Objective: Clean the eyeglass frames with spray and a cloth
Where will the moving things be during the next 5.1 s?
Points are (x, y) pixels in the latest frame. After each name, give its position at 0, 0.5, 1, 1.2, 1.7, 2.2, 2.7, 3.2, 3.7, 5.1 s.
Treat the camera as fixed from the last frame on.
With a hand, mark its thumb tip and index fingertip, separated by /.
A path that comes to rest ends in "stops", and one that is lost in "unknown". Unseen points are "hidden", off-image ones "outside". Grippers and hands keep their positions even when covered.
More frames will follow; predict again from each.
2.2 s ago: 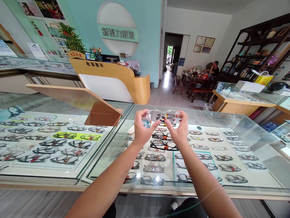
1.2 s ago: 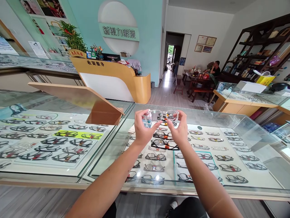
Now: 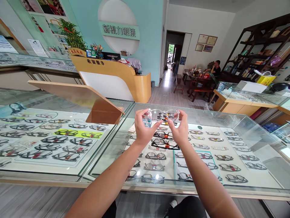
clear-framed eyeglasses: (163, 115) (166, 114) (165, 114) (164, 115) (168, 112) (176, 110) (174, 113) (173, 114) (172, 118) (169, 115)
left hand: (162, 121)/(149, 110) (162, 119)/(152, 109) (161, 119)/(150, 107) (162, 119)/(150, 108) (163, 117)/(152, 106) (172, 116)/(157, 100) (171, 120)/(159, 105) (171, 119)/(162, 103) (171, 124)/(168, 108) (167, 117)/(166, 117)
right hand: (169, 120)/(177, 111) (169, 119)/(181, 110) (168, 119)/(179, 110) (169, 119)/(179, 110) (171, 117)/(183, 106) (184, 113)/(192, 101) (188, 110)/(183, 109) (185, 114)/(184, 115) (175, 119)/(175, 121) (172, 117)/(171, 121)

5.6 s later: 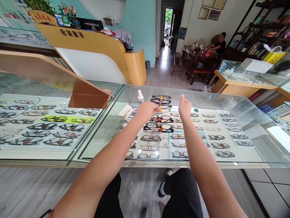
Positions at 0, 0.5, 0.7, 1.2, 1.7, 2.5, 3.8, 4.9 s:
black eyeglasses with yellow tag: (162, 106) (162, 106) (162, 106) (161, 103) (159, 99) (158, 97) (161, 98) (148, 90)
left hand: (157, 109)/(158, 112) (158, 111)/(157, 115) (159, 111)/(158, 114) (155, 105)/(157, 102) (159, 102)/(159, 100) (161, 100)/(159, 102) (162, 103)/(160, 105) (153, 94)/(153, 95)
right hand: (182, 92)/(184, 105) (172, 108)/(172, 108) (171, 108)/(171, 109) (171, 104)/(171, 105) (168, 99)/(167, 99) (164, 99)/(163, 101) (164, 100)/(166, 100) (171, 99)/(174, 93)

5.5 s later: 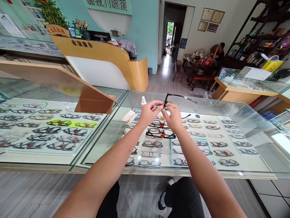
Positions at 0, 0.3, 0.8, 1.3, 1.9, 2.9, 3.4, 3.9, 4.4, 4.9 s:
small spray bottle: (144, 102) (144, 102) (145, 104) (151, 106) (153, 106) (140, 101) (140, 104) (142, 102) stops
beige cleaning cloth: (129, 116) (129, 116) (129, 116) (129, 116) (129, 116) (129, 116) (129, 116) (130, 119) (135, 115) (152, 112)
left hand: (162, 107)/(162, 105) (146, 102)/(139, 94) (149, 107)/(147, 105) (148, 93)/(154, 108) (154, 97)/(156, 106) (144, 102)/(144, 100) (144, 105)/(143, 104) (136, 110)/(130, 101) (145, 116)/(137, 115) (154, 106)/(152, 107)
right hand: (162, 109)/(162, 105) (166, 106)/(163, 104) (167, 106)/(163, 104) (164, 108)/(159, 110) (161, 109)/(155, 112) (170, 103)/(164, 104) stops

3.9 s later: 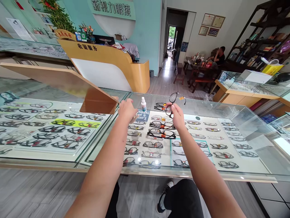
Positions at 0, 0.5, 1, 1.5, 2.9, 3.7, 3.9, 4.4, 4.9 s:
black eyeglasses with yellow tag: (171, 105) (172, 104) (171, 104) (170, 104) (163, 107) (162, 109) stops
beige cleaning cloth: (133, 119) (138, 115) (154, 112) (156, 107) (158, 105) (159, 105) (159, 105) (158, 107) (157, 106)
left hand: (138, 111)/(133, 102) (146, 116)/(139, 116) (156, 107)/(153, 108) (150, 109)/(155, 101) (153, 97)/(158, 98) (163, 105)/(164, 106) (164, 105)/(164, 106) (159, 99)/(163, 106) (161, 101)/(158, 106)
right hand: (172, 104)/(166, 105) (172, 104)/(166, 105) (172, 104)/(166, 105) (170, 105)/(164, 107) (163, 109)/(158, 114) (162, 111)/(159, 117) stops

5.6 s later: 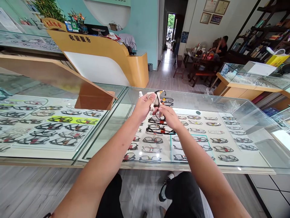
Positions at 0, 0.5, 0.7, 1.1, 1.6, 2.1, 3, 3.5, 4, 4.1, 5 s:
black eyeglasses with yellow tag: (158, 105) (158, 105) (160, 105) (159, 104) (159, 104) (163, 102) (168, 99) stops
beige cleaning cloth: (154, 101) (155, 101) (154, 101) (154, 101) (154, 101) (152, 99) (162, 107) (161, 109) (160, 109) (161, 109) (162, 107)
left hand: (157, 94)/(157, 100) (159, 96)/(158, 100) (159, 96)/(160, 99) (160, 96)/(158, 100) (163, 100)/(160, 101) (152, 89)/(158, 95) (165, 100)/(168, 102) (165, 101)/(166, 109) (165, 102)/(164, 108) (165, 103)/(163, 107) (170, 108)/(169, 106)
right hand: (158, 108)/(156, 115) (158, 108)/(155, 115) (161, 106)/(158, 113) (159, 107)/(156, 114) (159, 107)/(158, 114) (164, 103)/(159, 109) (167, 99)/(160, 102) (164, 101)/(159, 107) (165, 102)/(159, 104) (166, 102)/(159, 103) (167, 101)/(161, 101)

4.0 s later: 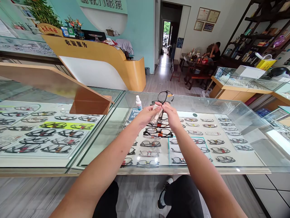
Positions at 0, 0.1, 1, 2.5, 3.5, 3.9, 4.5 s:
left hand: (162, 106)/(161, 111) (161, 107)/(160, 111) (166, 111)/(166, 109) (166, 114)/(167, 109) (167, 114)/(165, 110) (164, 108)/(163, 110) (168, 114)/(165, 109)
right hand: (162, 105)/(156, 107) (163, 105)/(156, 107) (164, 104)/(157, 104) (167, 102)/(159, 102) (165, 103)/(158, 102) (162, 105)/(155, 105) (165, 103)/(158, 102)

